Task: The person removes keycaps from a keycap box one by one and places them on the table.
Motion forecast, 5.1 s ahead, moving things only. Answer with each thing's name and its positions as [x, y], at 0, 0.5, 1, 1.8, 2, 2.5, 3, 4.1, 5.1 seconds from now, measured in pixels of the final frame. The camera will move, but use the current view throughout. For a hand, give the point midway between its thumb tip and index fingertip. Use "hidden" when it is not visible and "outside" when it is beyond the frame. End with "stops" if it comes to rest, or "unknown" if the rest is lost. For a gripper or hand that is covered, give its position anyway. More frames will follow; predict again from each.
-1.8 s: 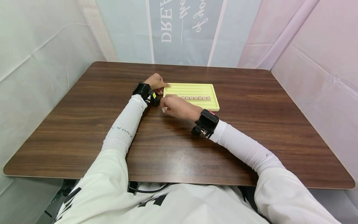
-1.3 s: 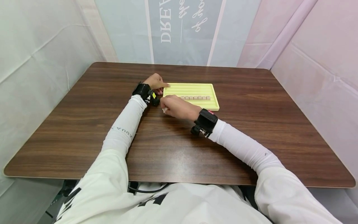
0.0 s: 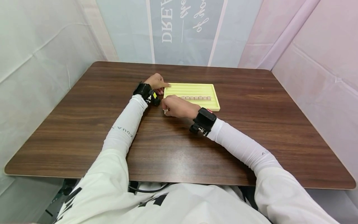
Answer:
right hand: [167, 112] [166, 112] [166, 112] [172, 106] [176, 105] [188, 98] [199, 93] [213, 93] [215, 95]

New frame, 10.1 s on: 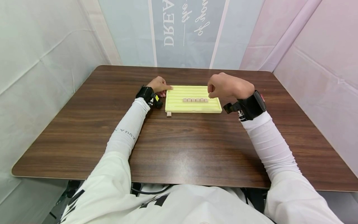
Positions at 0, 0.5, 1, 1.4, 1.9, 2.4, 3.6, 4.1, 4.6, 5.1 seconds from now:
beige keycap: [210, 96] [207, 95] [201, 95] [196, 95] [189, 101] [182, 108] [174, 114] stops
right hand: [218, 95] [214, 93] [204, 94] [199, 94] [191, 100] [185, 108] [176, 113] stops

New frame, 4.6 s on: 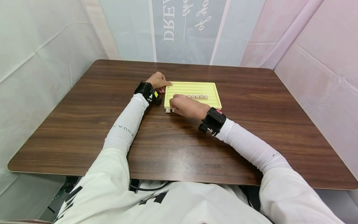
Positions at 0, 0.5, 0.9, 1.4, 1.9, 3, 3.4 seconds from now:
right hand: [175, 109] [174, 109] [174, 110] [173, 110] [175, 105] [187, 92] [195, 87]

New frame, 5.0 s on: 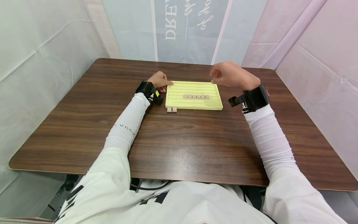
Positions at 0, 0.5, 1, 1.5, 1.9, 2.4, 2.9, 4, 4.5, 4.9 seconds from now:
right hand: [214, 78] [213, 84] [211, 89] [209, 92] [208, 94] [209, 95] stops

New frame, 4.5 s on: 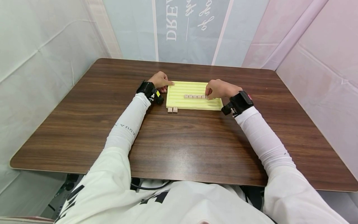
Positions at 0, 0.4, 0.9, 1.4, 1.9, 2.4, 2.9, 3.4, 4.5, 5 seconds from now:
beige keycap: [208, 97] [208, 97] [208, 97] [208, 97] [208, 96] [210, 95] [212, 93] [215, 90] [216, 87] [212, 88]
right hand: [210, 98] [210, 97] [210, 97] [211, 97] [211, 96] [213, 95] [216, 93] [219, 90] [219, 87] [215, 88]

